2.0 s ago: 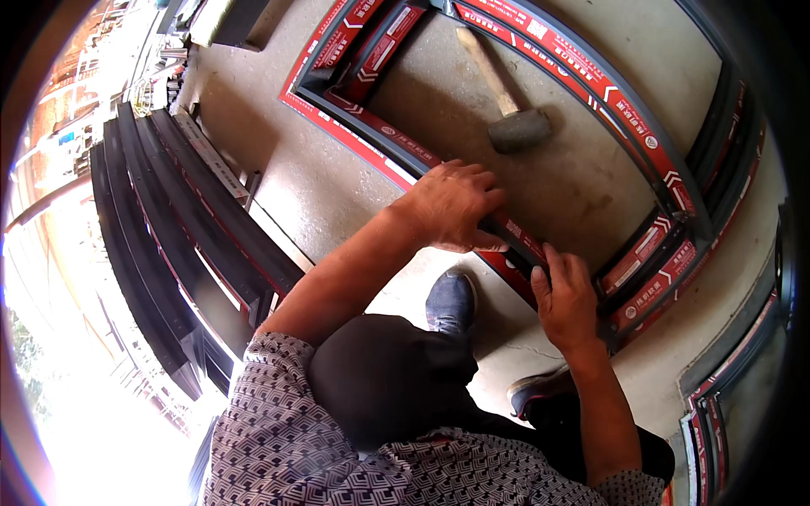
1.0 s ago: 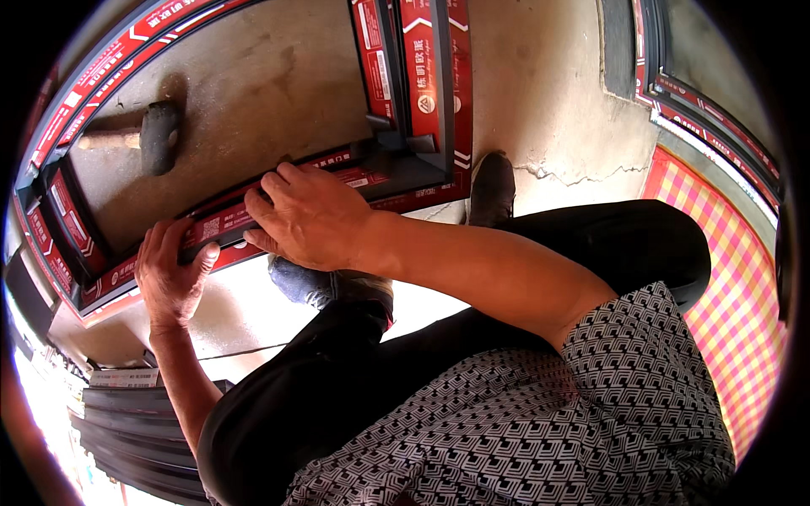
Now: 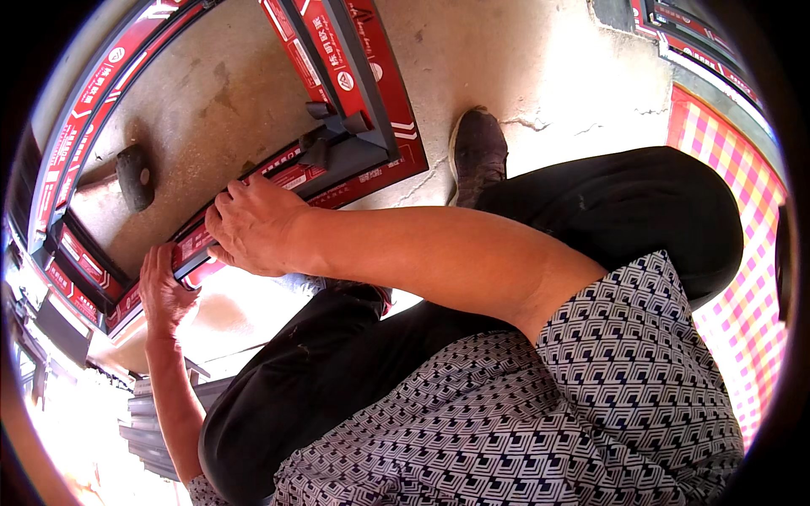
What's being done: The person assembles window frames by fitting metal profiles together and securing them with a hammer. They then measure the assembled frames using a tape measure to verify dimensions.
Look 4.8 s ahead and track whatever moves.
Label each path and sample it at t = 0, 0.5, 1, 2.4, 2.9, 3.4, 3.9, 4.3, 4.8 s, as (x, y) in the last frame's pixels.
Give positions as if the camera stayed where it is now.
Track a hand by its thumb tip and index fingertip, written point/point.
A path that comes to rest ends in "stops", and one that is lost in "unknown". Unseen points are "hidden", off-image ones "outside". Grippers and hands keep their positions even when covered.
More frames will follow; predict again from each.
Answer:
left hand: (196, 276)/(175, 249) (196, 272)/(175, 248) (202, 275)/(181, 243) (221, 266)/(185, 234) (120, 236)/(97, 235) (131, 253)/(129, 254) (135, 254)/(142, 258) (127, 260)/(133, 262) (150, 244)/(160, 249)
right hand: (219, 253)/(225, 212) (218, 251)/(230, 215) (222, 215)/(225, 170) (257, 241)/(199, 201) (263, 234)/(203, 195) (258, 234)/(208, 199) (294, 239)/(240, 212) (323, 299)/(308, 285) (345, 271)/(334, 256)

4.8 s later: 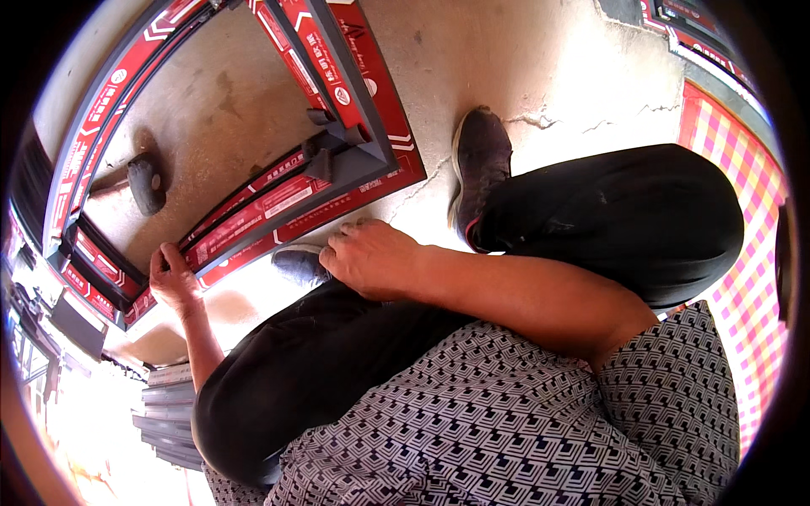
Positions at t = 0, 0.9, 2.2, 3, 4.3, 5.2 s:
dark window frame with crossbar and red tape: (165, 82) (153, 87) (148, 77) (156, 69) stops
left hand: (163, 244)/(173, 248) (170, 248)/(179, 250) (174, 245)/(184, 256) stops
right hand: (350, 270)/(339, 255) (276, 224)/(255, 207) (282, 202)/(295, 194) (277, 209)/(290, 198) stops

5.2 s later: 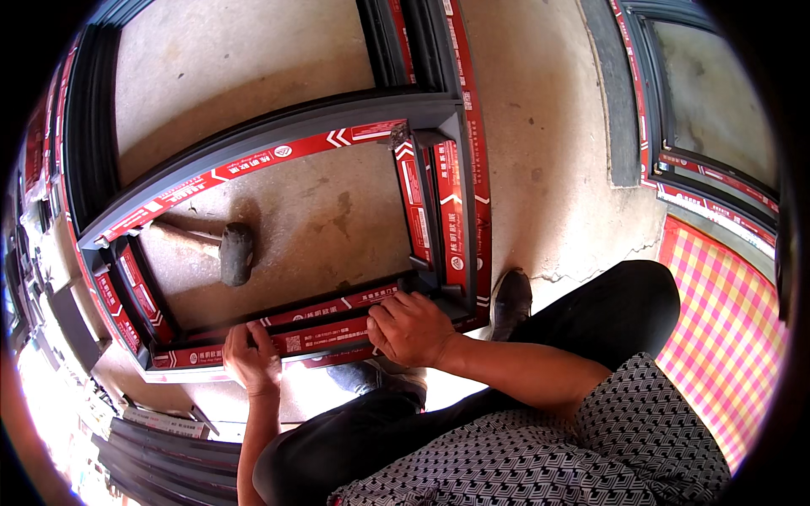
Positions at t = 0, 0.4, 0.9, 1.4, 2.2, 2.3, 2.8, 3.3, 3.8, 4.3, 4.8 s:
dark window frame with crossbar and red tape: (263, 142) (261, 141) (256, 140) (212, 159) (158, 194) (160, 193) (166, 195) (159, 209) stops
left hand: (250, 321)/(255, 334) (250, 321)/(255, 335) (251, 323)/(256, 335) (258, 320)/(261, 331) (265, 319)/(265, 333) (265, 319)/(265, 333) (269, 323)/(266, 336) (189, 329)/(186, 333) (187, 332)/(191, 338) (191, 334)/(193, 344) (193, 335)/(192, 345)
right hand: (374, 324)/(384, 320) (373, 324)/(386, 322) (375, 323)/(386, 320) (382, 314)/(384, 307) (230, 170)/(206, 126) (233, 163)/(214, 124) (244, 146)/(221, 111) (248, 133)/(230, 98) (253, 128)/(233, 94) (265, 123)/(242, 88) (258, 128)/(236, 93)

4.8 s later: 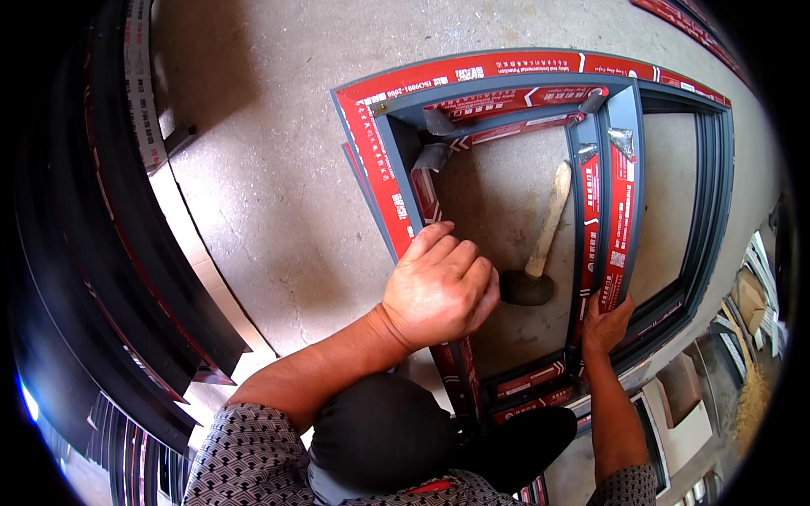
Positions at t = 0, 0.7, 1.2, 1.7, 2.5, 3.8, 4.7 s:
dark window frame with crossbar and red tape: (601, 225) (608, 214) (610, 212) (607, 211) (613, 240) (576, 273) (578, 263)
left hand: (486, 272)/(476, 276) (477, 274)/(472, 275) (474, 271)/(473, 271) (472, 270)/(471, 270) (460, 257)/(457, 260) (440, 181)/(406, 157) (428, 154)/(396, 130)
right hand: (598, 292)/(625, 288) (590, 295)/(621, 290) (586, 297)/(619, 291) (585, 296)/(617, 290) (577, 293)/(612, 284) (599, 266)/(606, 259) (596, 297)/(606, 289)

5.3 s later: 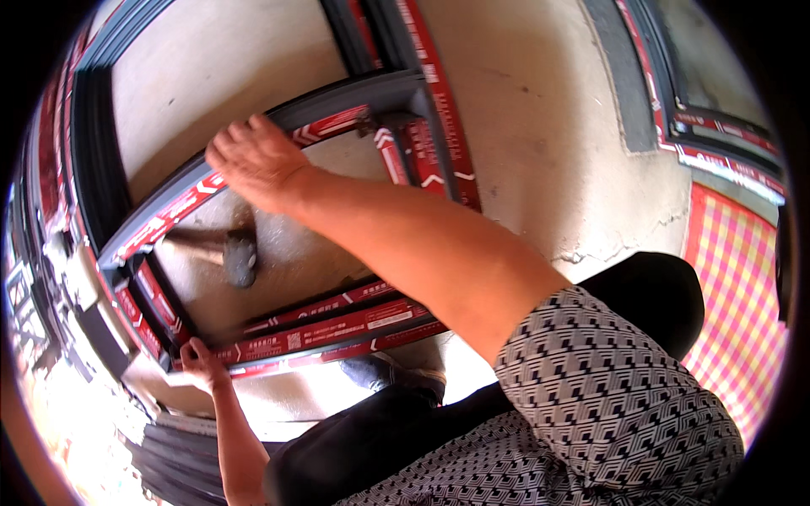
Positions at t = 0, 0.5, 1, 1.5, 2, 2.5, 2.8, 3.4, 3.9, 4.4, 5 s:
dark window frame with crossbar and red tape: (253, 145) (222, 161) (219, 159) (215, 131) stops
left hand: (191, 337)/(195, 340) (198, 332)/(205, 338) (203, 326)/(207, 331) (356, 400)/(357, 391) outside outside outside outside outside (109, 503)/(120, 503) (103, 494)/(111, 495)
right hand: (233, 164)/(225, 148) (254, 151)/(229, 135) (282, 151)/(245, 115) (522, 364)/(515, 335) outside outside unknown

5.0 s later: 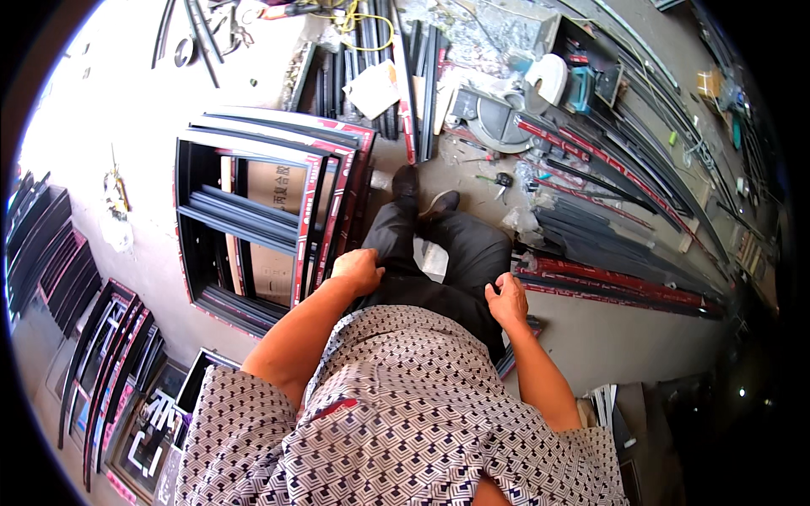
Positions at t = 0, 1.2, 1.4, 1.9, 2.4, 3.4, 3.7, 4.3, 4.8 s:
long gray metal profile strip with red tape: (429, 92) (429, 92) (430, 111) (434, 101) (424, 91) (358, 113) (316, 110) (261, 128) (245, 135)
left hand: (384, 271)/(372, 266) (452, 185)/(444, 182) (457, 184)/(450, 172) (444, 194)/(437, 182) (445, 185)/(432, 179) (408, 169)/(395, 164) (370, 158)/(358, 154) (302, 180)/(295, 187) (304, 181)/(303, 187)
right hand: (489, 284)/(500, 284) (434, 164)/(442, 162) (423, 148)/(435, 148) (429, 144)/(434, 143) (443, 152)/(448, 149) (406, 161)/(417, 150) (389, 151)/(394, 140) (307, 141)/(303, 126) (279, 146)/(279, 134)

